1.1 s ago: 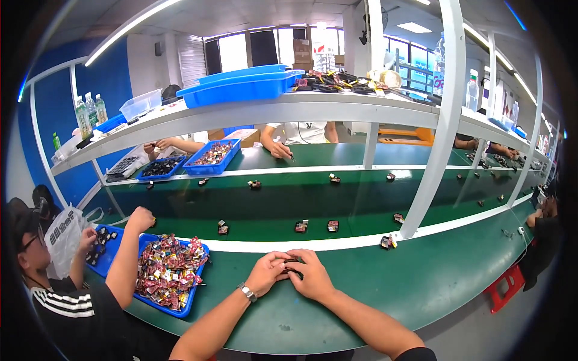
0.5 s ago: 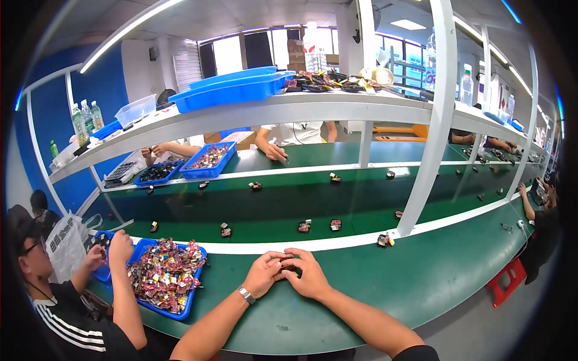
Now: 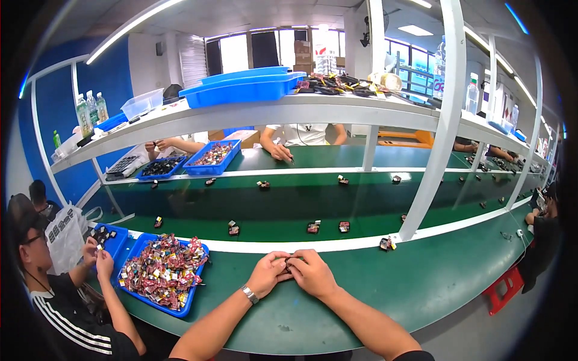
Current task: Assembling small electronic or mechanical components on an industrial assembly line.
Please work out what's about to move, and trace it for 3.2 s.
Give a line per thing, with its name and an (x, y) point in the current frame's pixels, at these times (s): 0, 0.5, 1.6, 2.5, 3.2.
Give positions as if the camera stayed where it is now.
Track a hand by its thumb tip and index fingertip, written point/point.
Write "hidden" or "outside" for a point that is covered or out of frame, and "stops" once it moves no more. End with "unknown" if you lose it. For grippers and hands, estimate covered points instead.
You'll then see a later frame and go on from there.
small black housing with red circuit board: (288, 265) (289, 265) (289, 264) (305, 233) (305, 233)
small black and red component with white tab: (387, 245) (387, 245) (387, 245) hidden (333, 60)
right hand: (293, 269)/(291, 263) (293, 267)/(292, 262) (293, 264)/(293, 259) (365, 239)/(374, 225) (327, 74)/(333, 66)

